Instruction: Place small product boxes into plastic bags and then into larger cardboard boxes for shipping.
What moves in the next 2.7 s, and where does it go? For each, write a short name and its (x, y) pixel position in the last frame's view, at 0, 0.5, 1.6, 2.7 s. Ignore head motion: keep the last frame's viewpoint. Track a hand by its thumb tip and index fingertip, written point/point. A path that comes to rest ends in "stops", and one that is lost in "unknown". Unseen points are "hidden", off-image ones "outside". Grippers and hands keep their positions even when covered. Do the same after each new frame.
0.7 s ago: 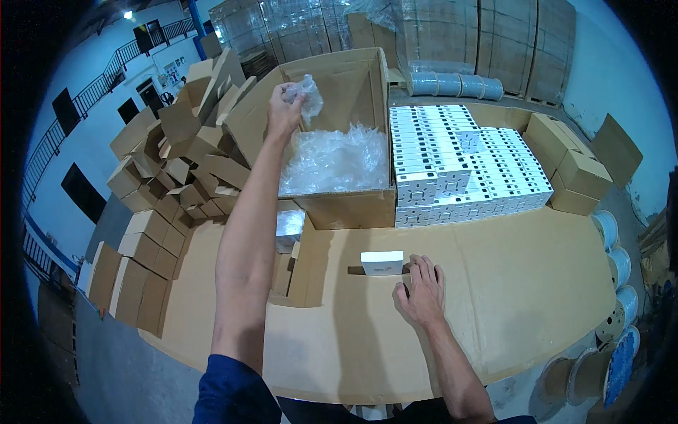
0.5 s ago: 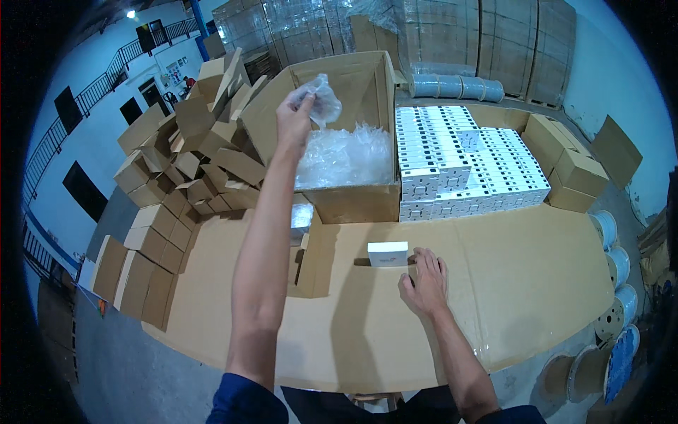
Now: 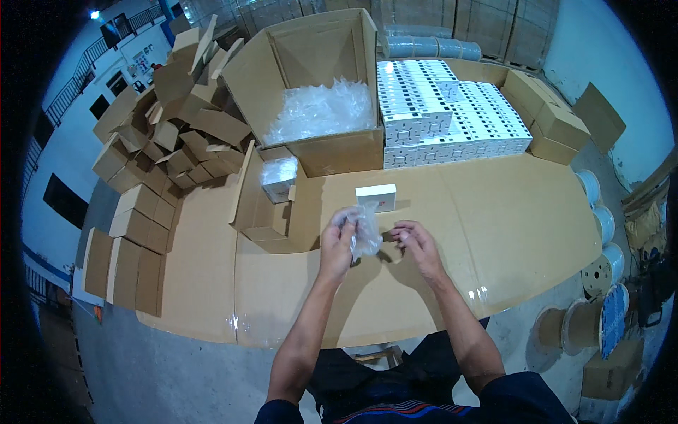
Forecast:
clear bubble wrap bag: (363, 231) (374, 240) (363, 232) (366, 222)
left hand: (353, 220)/(358, 212) (357, 228)/(359, 230) (372, 245)/(361, 225) (366, 244)/(360, 235)
right hand: (399, 236)/(398, 223) (383, 231)/(383, 226) (371, 224)/(370, 207) (400, 188)/(394, 173)

